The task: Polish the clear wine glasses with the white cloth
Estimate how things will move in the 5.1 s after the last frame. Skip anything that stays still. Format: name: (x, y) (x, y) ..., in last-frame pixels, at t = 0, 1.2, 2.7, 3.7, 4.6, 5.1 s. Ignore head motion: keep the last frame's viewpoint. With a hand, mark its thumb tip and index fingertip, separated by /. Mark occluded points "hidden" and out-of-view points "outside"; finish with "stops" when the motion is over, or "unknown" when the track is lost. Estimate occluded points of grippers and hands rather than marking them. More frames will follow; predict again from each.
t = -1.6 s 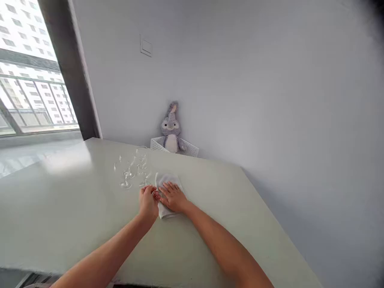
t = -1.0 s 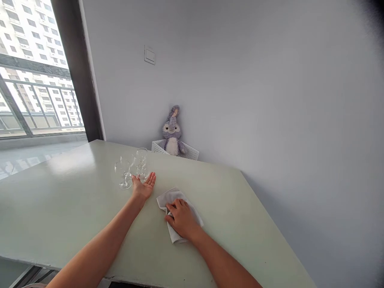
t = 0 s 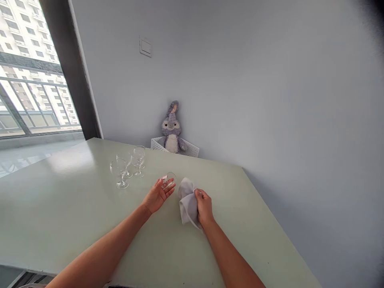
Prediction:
white cloth: (188, 202) (180, 208) (190, 206) (197, 195) (178, 207) (171, 204)
clear wine glass: (169, 182) (176, 192) (182, 205) (192, 199) (176, 189) (156, 177)
left hand: (162, 180)/(166, 178) (180, 199)/(182, 189) (179, 207)/(172, 216) (183, 206)/(186, 206) (180, 191)/(176, 184) (160, 177)/(150, 169)
right hand: (197, 190)/(193, 191) (181, 201)/(176, 204) (191, 209)/(188, 214) (205, 185)/(198, 189) (179, 205)/(177, 202) (168, 218)/(168, 205)

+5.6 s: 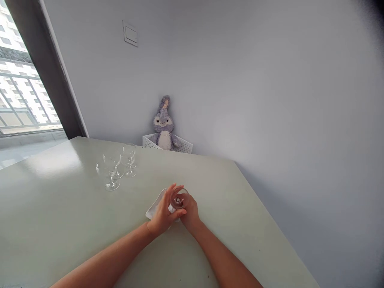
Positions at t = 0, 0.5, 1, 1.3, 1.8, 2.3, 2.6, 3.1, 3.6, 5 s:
white cloth: (158, 206) (165, 213) (168, 213) (168, 209) (166, 205) (180, 193) (189, 199) (180, 212) (186, 209) (184, 218)
clear wine glass: (179, 200) (216, 177) (229, 172) stops
clear wine glass: (129, 165) (129, 165) (129, 165) (129, 165) (130, 164) (153, 169) (166, 177) (178, 190) (178, 190) (176, 204)
left hand: (184, 211)/(175, 185) (183, 210)/(184, 201) (183, 206)/(184, 198) (143, 175)/(136, 171) (139, 167)/(127, 166) (157, 172)/(154, 171) (166, 179)/(164, 177) (171, 189)/(169, 191) (169, 189)/(172, 190) (176, 207)/(179, 207)
right hand: (175, 200)/(173, 202) (211, 179)/(211, 180) (227, 180)/(230, 177) (213, 183)/(213, 180) (163, 219)/(164, 215) (192, 191)/(192, 201) (200, 187)/(201, 197) (181, 200)/(180, 192) (192, 194)/(186, 192) (182, 211)/(180, 209)

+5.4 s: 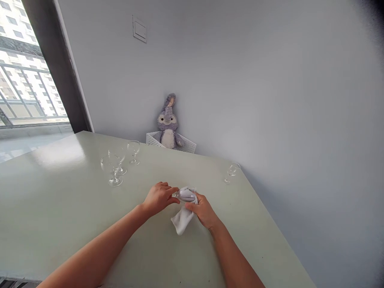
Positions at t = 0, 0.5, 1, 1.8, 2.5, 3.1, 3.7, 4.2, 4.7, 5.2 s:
white cloth: (184, 210) (192, 193) (203, 183) (184, 200) (184, 201) (190, 190) (192, 206) (180, 218) (189, 221) (188, 218)
clear wine glass: (182, 195) (181, 195) (173, 187) (185, 188) (176, 192) (181, 191) (187, 207) (170, 187) (199, 189) (222, 170)
left hand: (181, 202)/(179, 194) (180, 196)/(175, 202) (173, 190)/(171, 191) (180, 194)/(180, 180) (180, 190)/(178, 182) (179, 188)/(176, 183) (188, 211)/(189, 195) (177, 192)/(167, 178) (188, 212)/(190, 190) (186, 211)/(190, 199)
right hand: (186, 203)/(183, 198) (188, 198)/(189, 197) (199, 193)/(195, 182) (193, 191)/(184, 190) (184, 198)/(181, 199) (193, 193)/(195, 183) (192, 191)/(187, 199) (178, 206)/(180, 200) (196, 187)/(195, 187) (216, 175)/(216, 177)

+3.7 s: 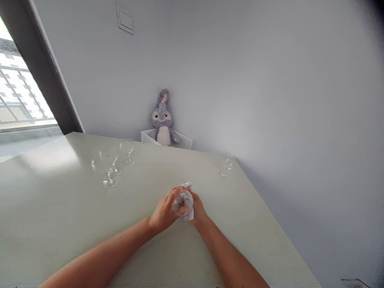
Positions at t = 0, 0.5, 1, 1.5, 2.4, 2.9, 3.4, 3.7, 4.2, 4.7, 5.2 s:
white cloth: (188, 202) (177, 214) (186, 217) (185, 214) (180, 209) (180, 209) (178, 209) (174, 200) (182, 196) (191, 193) (175, 198)
clear wine glass: (182, 204) (164, 185) (195, 184) (218, 164) stops
clear wine glass: (127, 151) (127, 151) (127, 151) (127, 151) (127, 151) (126, 151) (135, 152) (148, 156) (163, 178) (164, 179) (165, 182)
left hand: (185, 207)/(185, 191) (173, 189)/(162, 176) (185, 208)/(186, 186) (183, 208)/(187, 195) (152, 172)/(147, 167) (141, 154)/(126, 152) (144, 152)/(133, 150) (155, 159)/(146, 156) (167, 181)/(160, 172) (167, 182)/(160, 171) (166, 185)/(164, 173)
right hand: (188, 187)/(184, 195) (174, 203)/(177, 197) (193, 183)/(191, 183) (212, 169)/(212, 172) (194, 183)/(195, 186) (194, 187)/(193, 190) (178, 203)/(175, 197) (173, 207)/(172, 198) unknown

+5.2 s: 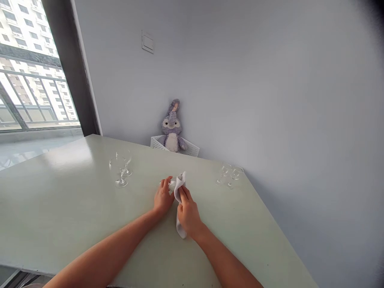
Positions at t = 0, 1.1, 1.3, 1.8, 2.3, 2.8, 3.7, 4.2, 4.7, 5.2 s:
white cloth: (181, 203) (189, 202) (191, 210) (188, 206) (189, 212) (193, 216) (199, 205) (184, 191) (194, 188) (189, 197)
clear wine glass: (173, 186) (186, 194) (184, 201) (186, 195) (185, 202) (186, 205) (185, 200) (180, 198) (190, 190) (192, 185)
left hand: (173, 190)/(172, 178) (181, 197)/(185, 189) (183, 202)/(185, 204) (182, 198)/(183, 193) (183, 199)/(180, 207) (184, 205)/(181, 215) (181, 199)/(179, 206) (176, 199)/(177, 200) (183, 196)/(183, 193) (182, 203)/(188, 187)
right hand: (181, 203)/(177, 187) (192, 204)/(190, 202) (193, 211)/(192, 211) (197, 197)/(186, 196) (192, 209)/(189, 209) (196, 210)/(191, 209) (202, 203)/(200, 200) (182, 201)/(177, 196) (204, 184)/(194, 184) (186, 194)/(185, 190)

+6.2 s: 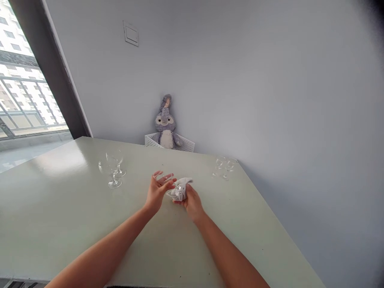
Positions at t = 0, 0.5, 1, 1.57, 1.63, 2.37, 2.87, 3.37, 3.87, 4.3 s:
white cloth: (181, 189) (167, 210) (168, 211) (168, 211) (168, 211) (168, 211) (168, 211) (166, 209) (185, 194) (177, 189)
clear wine glass: (169, 183) (161, 177) (194, 183) (223, 172) (223, 172) stops
clear wine glass: (110, 174) (110, 174) (110, 174) (110, 174) (110, 174) (110, 174) (110, 174) (109, 169) (157, 173) (169, 184)
left hand: (172, 181)/(163, 173) (170, 183)/(159, 171) (184, 198)/(180, 180) (178, 189)/(177, 181) (177, 188)/(176, 182) (140, 172)/(133, 171) (116, 167)/(93, 170) (121, 167)/(101, 170) (161, 177)/(150, 166) (172, 187)/(171, 174)
right hand: (189, 184)/(183, 184) (175, 195)/(173, 205) (188, 188)/(186, 188) (220, 181)/(219, 182) (221, 181)/(220, 182) (224, 180)/(225, 180) (209, 181)/(210, 182) (175, 197)/(178, 201) (194, 183)/(193, 185) (180, 194)/(180, 179)

